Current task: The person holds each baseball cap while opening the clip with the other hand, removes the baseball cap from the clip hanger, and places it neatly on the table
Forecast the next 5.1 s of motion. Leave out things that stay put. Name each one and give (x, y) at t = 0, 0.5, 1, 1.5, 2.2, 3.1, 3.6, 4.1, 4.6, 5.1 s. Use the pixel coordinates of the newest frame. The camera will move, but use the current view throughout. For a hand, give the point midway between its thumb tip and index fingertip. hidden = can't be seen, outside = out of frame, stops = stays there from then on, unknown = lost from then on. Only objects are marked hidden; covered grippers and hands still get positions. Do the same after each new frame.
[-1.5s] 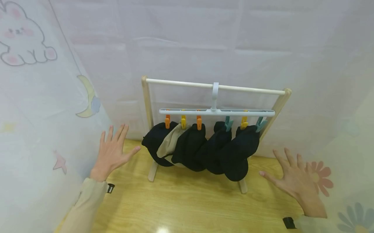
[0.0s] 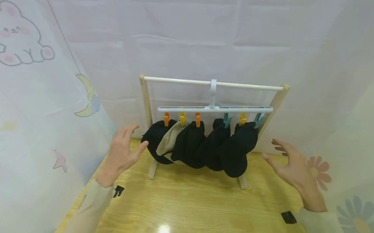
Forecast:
left hand: (146, 135) (157, 136) (170, 133) (183, 133) (201, 141) (223, 140) (234, 139) (241, 136) (247, 134) (250, 133)
right hand: (273, 147) (269, 139) (268, 133) (267, 130) (266, 124) (267, 118) (266, 117) stops

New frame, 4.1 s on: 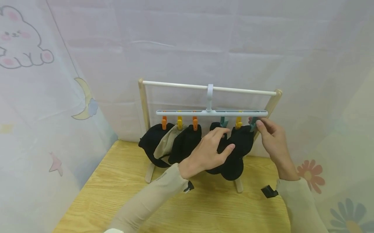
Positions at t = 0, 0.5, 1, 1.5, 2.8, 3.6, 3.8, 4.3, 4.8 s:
black baseball cap with white R logo: (236, 154) (236, 154) (237, 154) (237, 155) (237, 157) (237, 160) (238, 160) (235, 164) (233, 166)
left hand: (237, 139) (243, 137) (245, 136) (248, 134) (249, 134) (249, 136) (249, 136) (249, 139) (247, 140)

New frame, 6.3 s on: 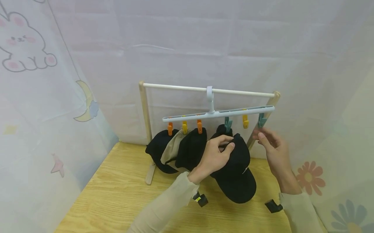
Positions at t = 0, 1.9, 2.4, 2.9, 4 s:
black baseball cap with white R logo: hidden (239, 175) (243, 183) (246, 193) (226, 197)

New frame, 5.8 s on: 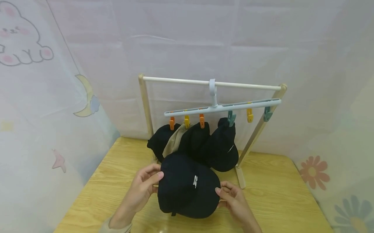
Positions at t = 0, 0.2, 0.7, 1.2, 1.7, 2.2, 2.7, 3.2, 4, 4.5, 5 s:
black baseball cap with white R logo: (187, 186) (186, 187) (178, 193) (171, 192) (169, 191) (167, 192) (165, 195) stops
left hand: (168, 175) (165, 178) (157, 180) (150, 180) (148, 179) (146, 180) stops
right hand: (221, 191) (220, 192) (213, 195) (206, 194) (202, 193) (197, 195) (194, 198) (194, 198) (194, 198) (192, 199) (192, 203)

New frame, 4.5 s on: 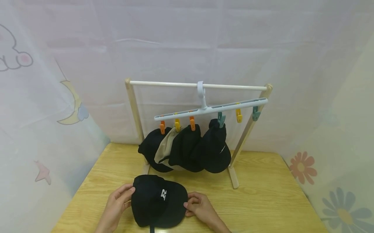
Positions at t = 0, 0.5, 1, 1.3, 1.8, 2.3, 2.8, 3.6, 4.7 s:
left hand: (138, 187) (138, 188) (138, 189) (138, 187) (138, 182) (146, 174) (161, 167) (178, 158) (195, 150)
right hand: (187, 202) (187, 206) (187, 207) (188, 207) (192, 201) (200, 192) (208, 182) (221, 164) (230, 139)

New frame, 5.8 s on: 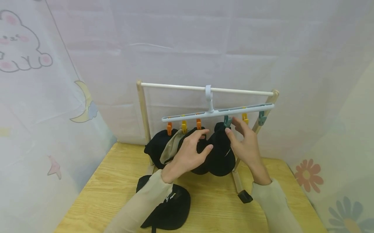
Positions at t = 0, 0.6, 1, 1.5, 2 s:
left hand: (214, 139) (222, 136) (224, 134) stops
right hand: (234, 124) (233, 119) stops

